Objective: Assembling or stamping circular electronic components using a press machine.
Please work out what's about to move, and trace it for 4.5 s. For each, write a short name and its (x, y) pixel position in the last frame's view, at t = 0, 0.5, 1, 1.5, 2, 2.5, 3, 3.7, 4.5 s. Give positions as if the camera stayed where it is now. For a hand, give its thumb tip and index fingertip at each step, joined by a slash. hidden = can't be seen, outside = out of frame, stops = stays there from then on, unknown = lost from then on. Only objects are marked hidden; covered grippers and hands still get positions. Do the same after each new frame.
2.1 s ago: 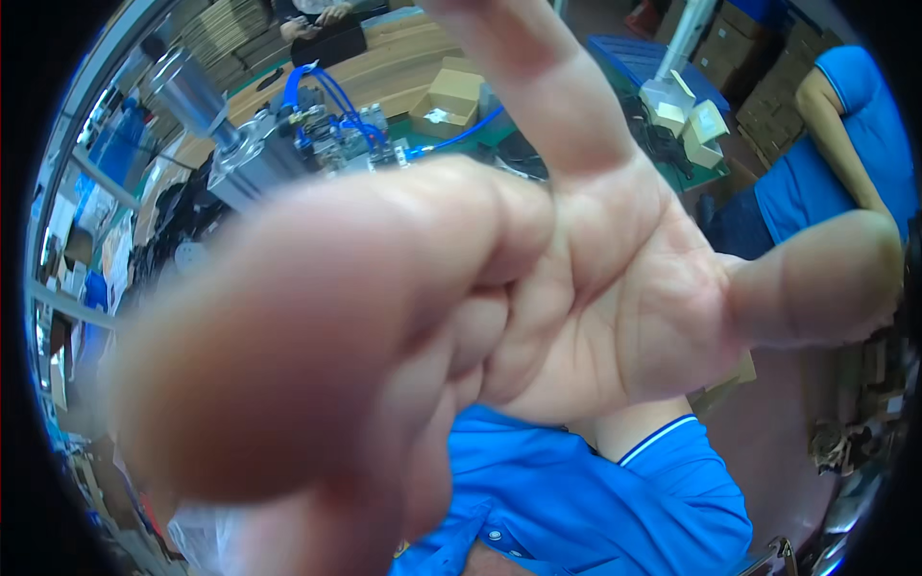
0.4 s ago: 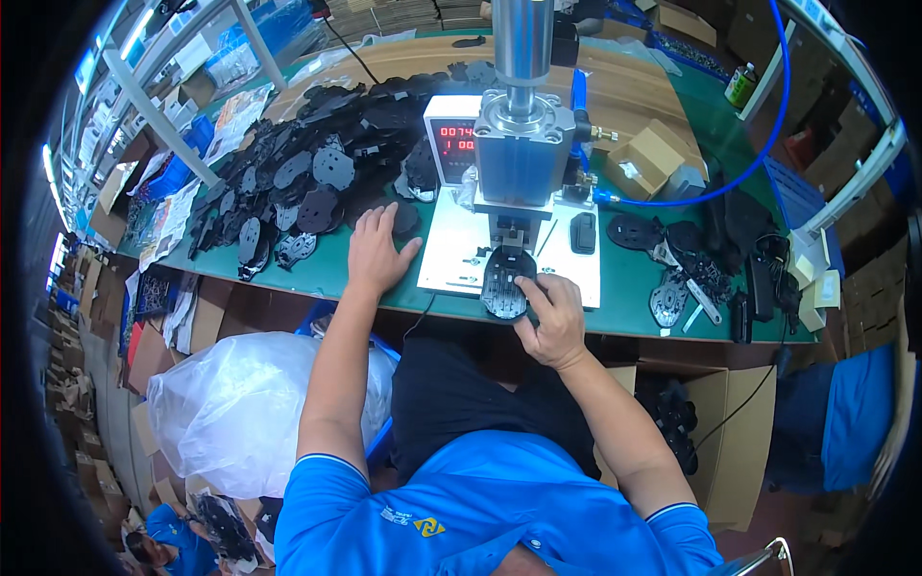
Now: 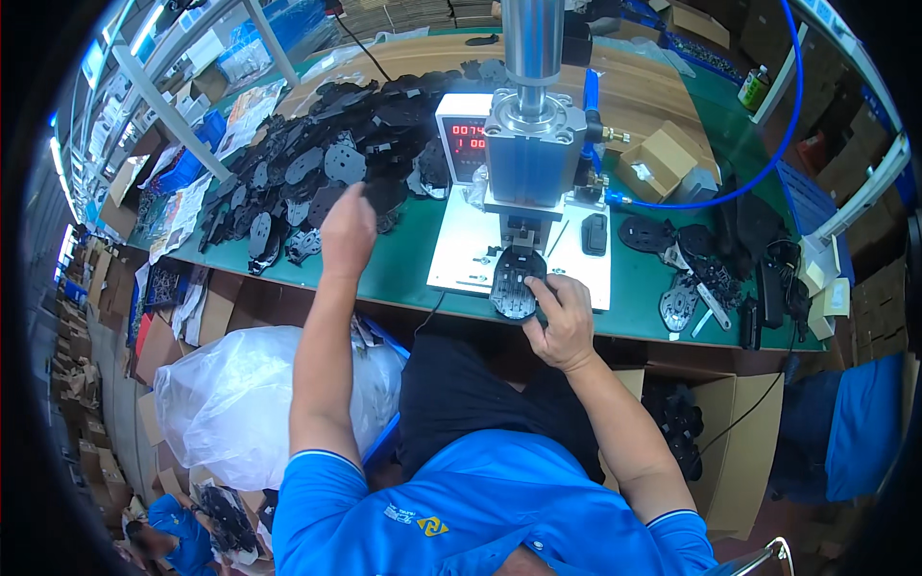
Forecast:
black oval plastic plate: (519, 282) (518, 283) (516, 280) (514, 281) (512, 278) (585, 326) (659, 409) (636, 395) (597, 404)
black oval plastic plate: (382, 196) (399, 262) (404, 274) (400, 294) (398, 292) (492, 305) (503, 273) (555, 329) (594, 361)
left hand: (364, 205)/(357, 186) (371, 277)/(358, 260) (411, 311)/(403, 284) (394, 324)/(400, 290) (389, 319)/(400, 288) (463, 320)/(494, 293) (473, 291)/(507, 266) (548, 352)/(562, 339) (598, 369)/(586, 382)
right hand: (526, 312)/(530, 279) (525, 313)/(531, 281) (524, 312)/(528, 278) (523, 311)/(527, 279) (519, 308)/(527, 276) (595, 346)/(594, 320) (656, 429)/(668, 409) (628, 415)/(649, 390) (613, 410)/(609, 396)

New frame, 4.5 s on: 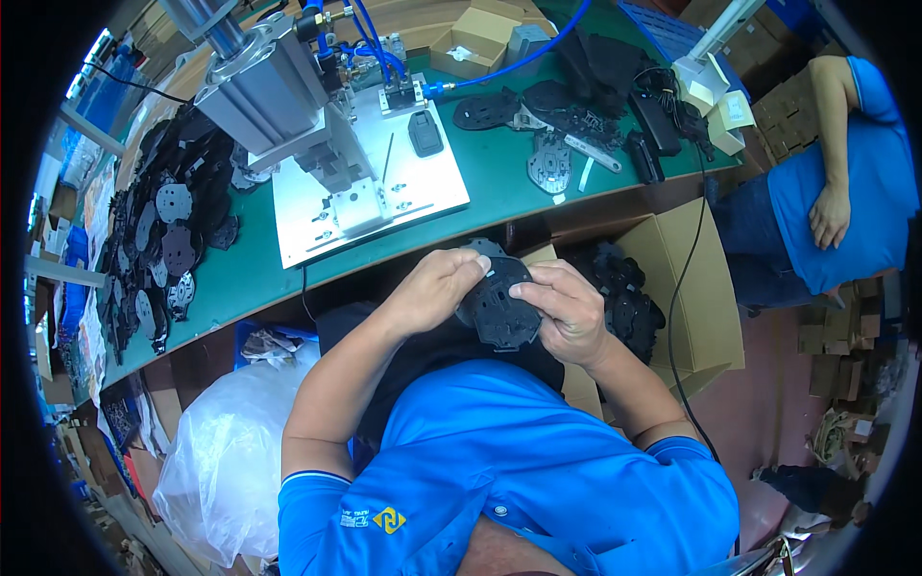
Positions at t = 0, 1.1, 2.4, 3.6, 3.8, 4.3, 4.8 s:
black oval plastic plate: (504, 305) (547, 290) (600, 308) hidden hidden hidden hidden
black oval plastic plate: (480, 262) (93, 190) (356, 238) (361, 216) (357, 214) (366, 222) (357, 219)
left hand: (488, 269)/(482, 287) (156, 192)/(162, 186) (341, 258)/(352, 241) (327, 261)/(343, 229) (328, 262)/(343, 230) (331, 262)/(347, 226) (326, 261)/(344, 223)
right hand: (527, 303)/(511, 291) (557, 300)/(546, 284) (605, 326)/(602, 310) (536, 342)/(535, 346) (535, 352)/(534, 355) (515, 343)/(508, 342) (585, 360)/(585, 362)

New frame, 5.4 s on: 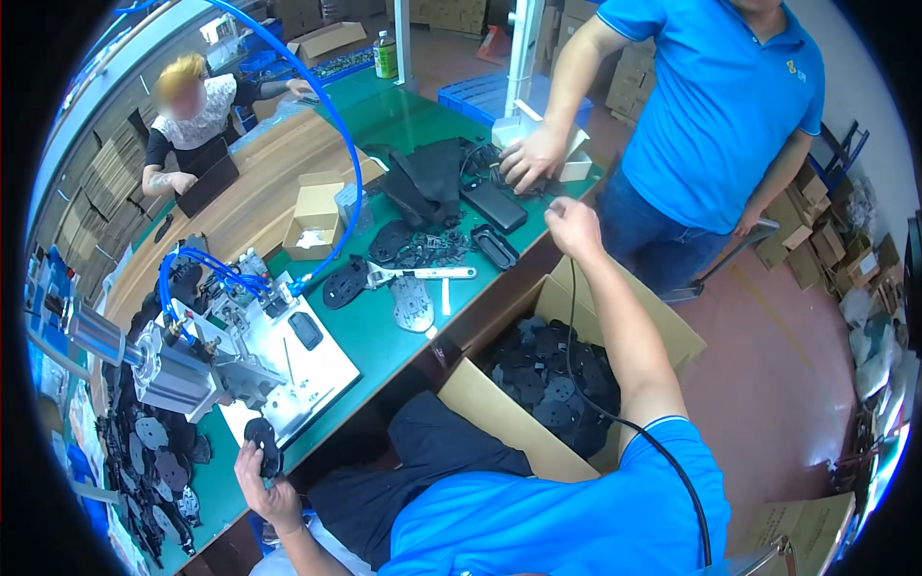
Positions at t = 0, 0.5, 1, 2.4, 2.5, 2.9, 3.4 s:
black oval plastic plate: (262, 445) (240, 445) (235, 452) stops
long black cable: (572, 295) (553, 313) (551, 310) hidden hidden hidden hidden
left hand: (272, 475)/(262, 449) (247, 475)/(230, 450) (238, 480)/(223, 454) (240, 24)/(240, 15) (95, 133)/(115, 85) unknown
right hand: (550, 214)/(554, 215) (521, 191)/(541, 182) (529, 192)/(552, 171) (495, 224)/(491, 214) (493, 231)/(487, 221) (503, 239)/(494, 224) (488, 207)/(481, 194)

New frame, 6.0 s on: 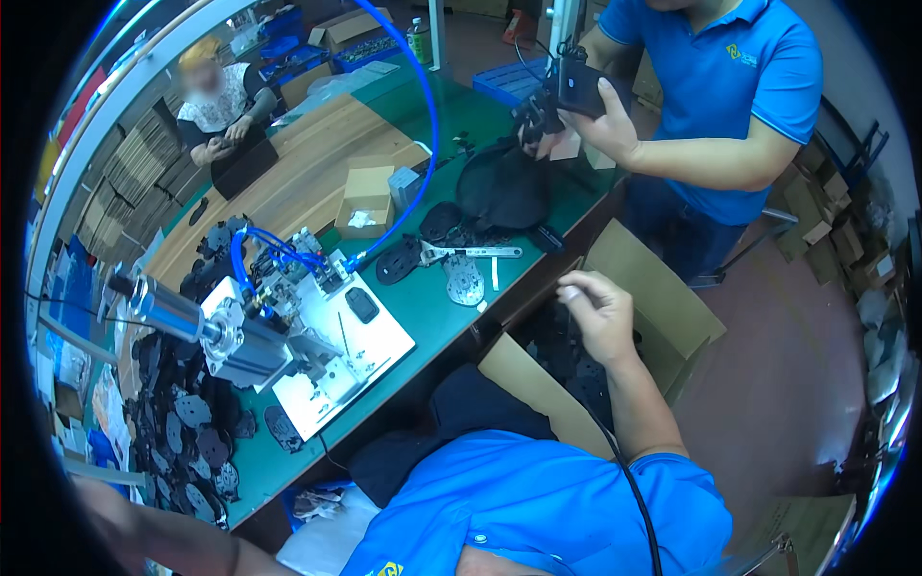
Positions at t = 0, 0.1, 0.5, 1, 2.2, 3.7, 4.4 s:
black oval plastic plate: (284, 428) (284, 428) (284, 428) (284, 427) (349, 385) (343, 394) (350, 393)
long black cable: (583, 396) (562, 365) (593, 305) (485, 339) stops
right hand: (560, 296)/(554, 286) (579, 296)/(571, 288) (595, 363)/(596, 381) (432, 414)/(414, 410) (380, 389)/(355, 373) (366, 395)/(348, 383) (374, 394)/(351, 380)

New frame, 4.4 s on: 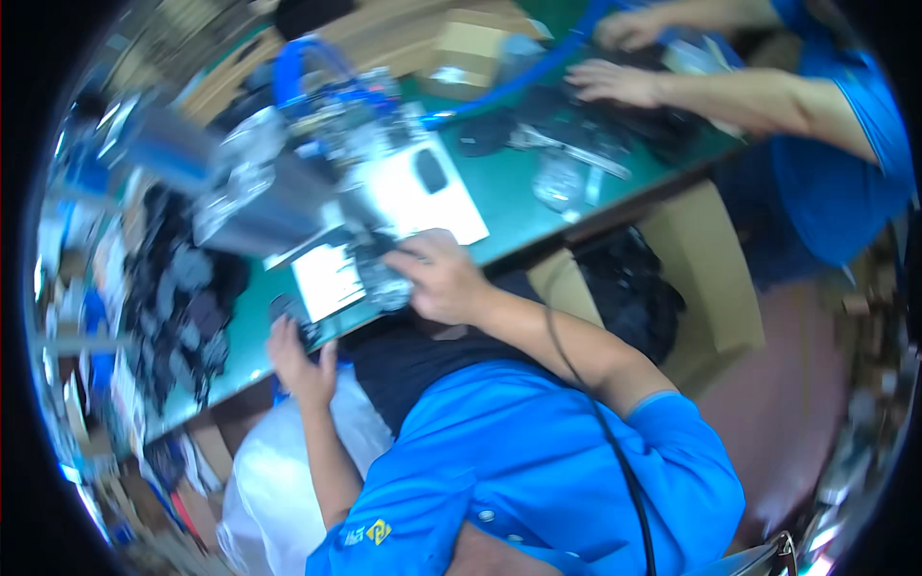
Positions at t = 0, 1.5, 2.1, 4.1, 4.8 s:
black oval plastic plate: (383, 274) (628, 318) hidden hidden hidden
black oval plastic plate: (292, 318) (362, 272) (348, 308) (387, 267) (396, 261)
left hand: (331, 342)/(295, 321) (353, 304)/(365, 265) (347, 327)/(344, 286) (381, 292)/(381, 262) (384, 303)/(383, 262)
right hand: (411, 281)/(390, 260) (638, 343)/(632, 332) (615, 249)/(620, 250) (584, 367)/(588, 372) (425, 278)/(397, 256)

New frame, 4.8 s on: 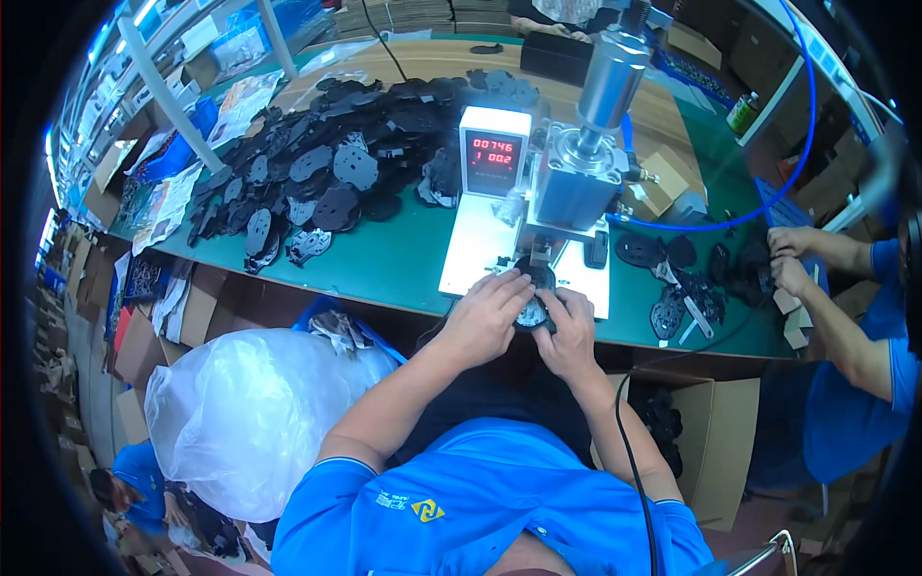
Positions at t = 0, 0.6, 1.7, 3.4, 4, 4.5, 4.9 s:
black oval plastic plate: hidden (425, 187) (403, 289) (520, 289) (521, 284) (502, 284) (507, 278)
left hand: (501, 317)/(526, 287) (424, 205)/(417, 189) (394, 316)/(403, 290) (496, 306)/(522, 285) (495, 308)/(525, 286) (472, 312)/(508, 287) (471, 304)/(511, 274)
right hand: (541, 321)/(538, 291) (543, 314)/(538, 292) (538, 312)/(532, 292) (705, 134)/(736, 80) (721, 13)/outside (597, 30)/(592, 1) (647, 225)/(650, 183)

